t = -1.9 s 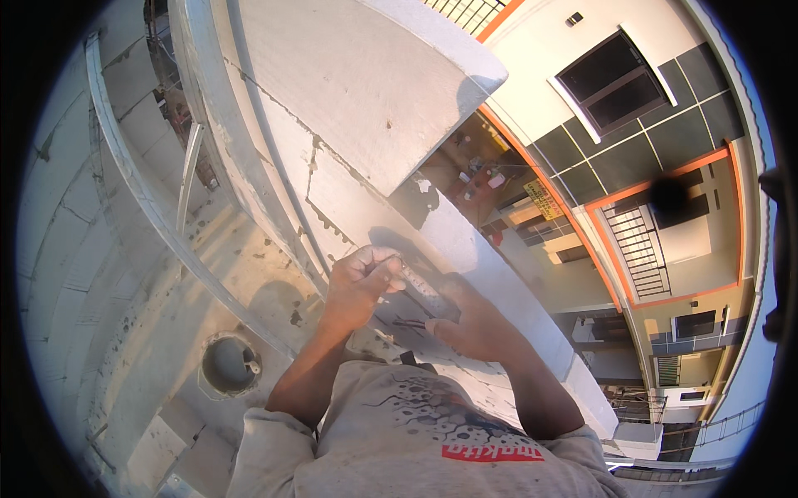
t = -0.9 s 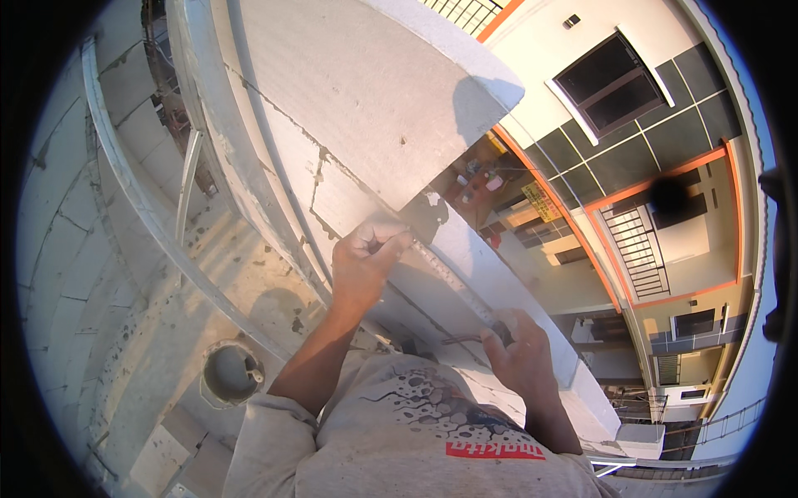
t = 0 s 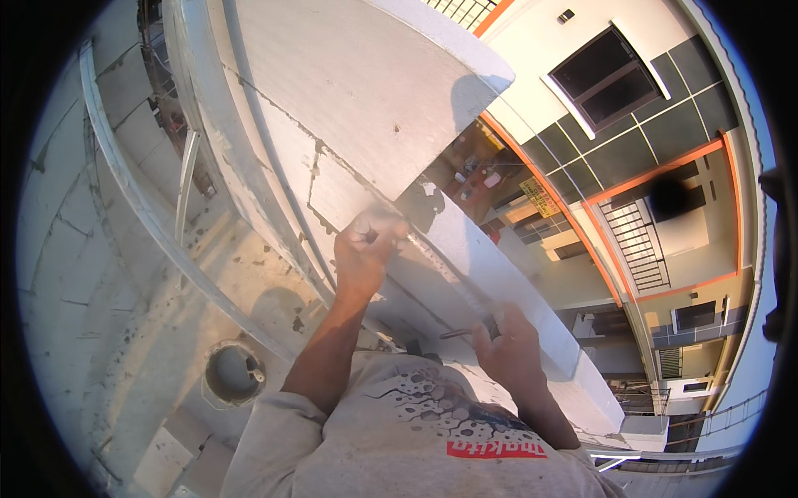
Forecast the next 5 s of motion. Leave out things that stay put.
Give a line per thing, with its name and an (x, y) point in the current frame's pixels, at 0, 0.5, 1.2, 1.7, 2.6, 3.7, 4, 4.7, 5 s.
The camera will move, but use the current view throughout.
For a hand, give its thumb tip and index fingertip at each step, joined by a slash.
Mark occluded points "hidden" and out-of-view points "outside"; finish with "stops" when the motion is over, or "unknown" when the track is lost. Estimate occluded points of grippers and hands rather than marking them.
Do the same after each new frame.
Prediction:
tape measure: (490, 326) (455, 348) (478, 401) (523, 448) (482, 464) outside (505, 480) (494, 459) (478, 451)
left hand: (399, 226)/(399, 227) (375, 277)/(373, 281) (407, 367)/(402, 366) (362, 442)/(362, 440) (364, 448)/(370, 446) (351, 416)/(353, 415) (374, 429)/(376, 428) (367, 444)/(366, 445) (348, 445)/(344, 441)
right hand: (476, 329)/(491, 310) (445, 353)/(455, 338) (471, 409)/(471, 402) (514, 445)/(508, 439) (478, 466)/(473, 462) (506, 494)/(503, 488) (499, 482)/(497, 478) (493, 459)/(491, 456) (474, 455)/(471, 450)

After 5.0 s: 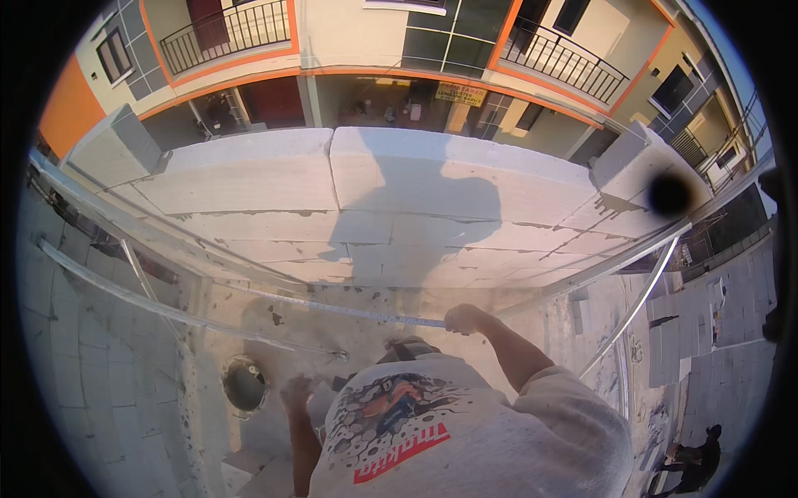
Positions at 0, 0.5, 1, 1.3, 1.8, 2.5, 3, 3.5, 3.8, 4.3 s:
tape measure: (451, 324) (463, 379) (486, 388) (512, 393) (540, 405) (547, 390) (471, 362) (366, 333) (310, 308) (273, 295)
left hand: (299, 374)/(301, 375) (285, 344)/(286, 346) (310, 371)/(310, 373) (334, 394)/(332, 396) (412, 414)/(404, 413) (404, 428)/(402, 430) (386, 457)/(385, 458) (350, 481)/(355, 480) (380, 475)/(385, 474) (333, 446)/(343, 445)
right hand: (447, 330)/(446, 328) (461, 385)/(463, 385) (484, 390)/(489, 391) (511, 398)/(512, 394) (539, 411)/(539, 409) (540, 391)/(537, 392) (462, 365)/(464, 366) (358, 337)/(367, 332) (300, 312)/(311, 312) (268, 296)/(277, 297)

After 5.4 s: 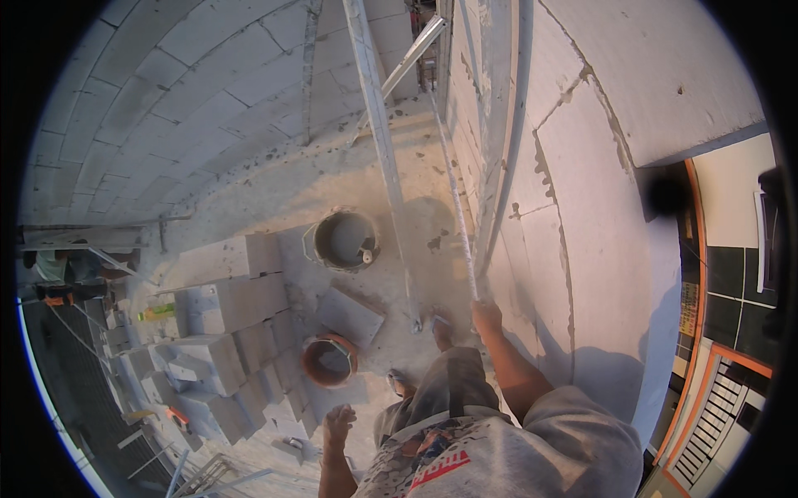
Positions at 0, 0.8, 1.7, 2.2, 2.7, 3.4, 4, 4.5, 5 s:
tape measure: (480, 308) (485, 349) (483, 289) (487, 292) (491, 305) (468, 453) outside outside outside
left hand: (347, 407)/(350, 408) (343, 387)/(347, 389) (350, 394)/(354, 395) (349, 391)/(352, 393) (352, 394)/(356, 396) (379, 346)/(376, 345) (435, 470)/(441, 459) (433, 497)/(448, 493) outside/(446, 496)
right hand: (474, 302)/(476, 304) (477, 343)/(479, 345) (480, 289)/(481, 292) (484, 288)/(490, 291) (489, 302)/(493, 306) (467, 454)/(470, 451) (431, 497)/(438, 495) outside outside

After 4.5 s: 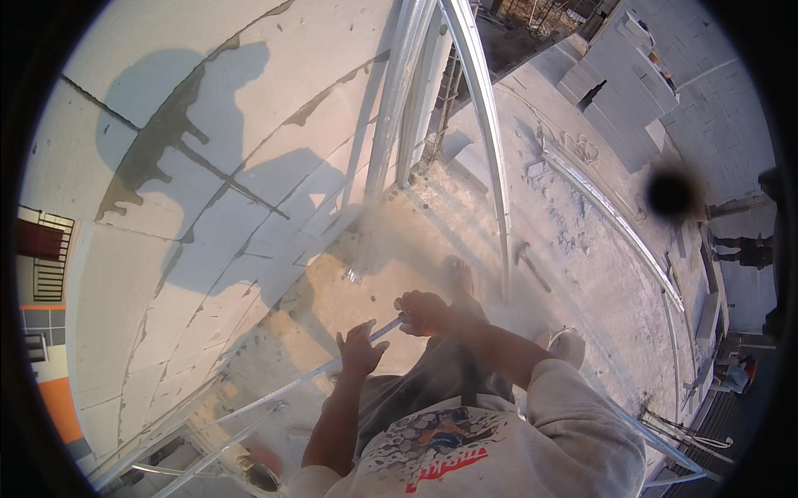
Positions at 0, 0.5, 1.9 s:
tape measure: (409, 315) (436, 271) (477, 320)
left hand: (387, 346)/(372, 323) (431, 275)/(425, 280) (422, 363)/(418, 359)
right hand: (405, 326)/(404, 312) (438, 276)/(436, 267) (485, 337)/(479, 322)

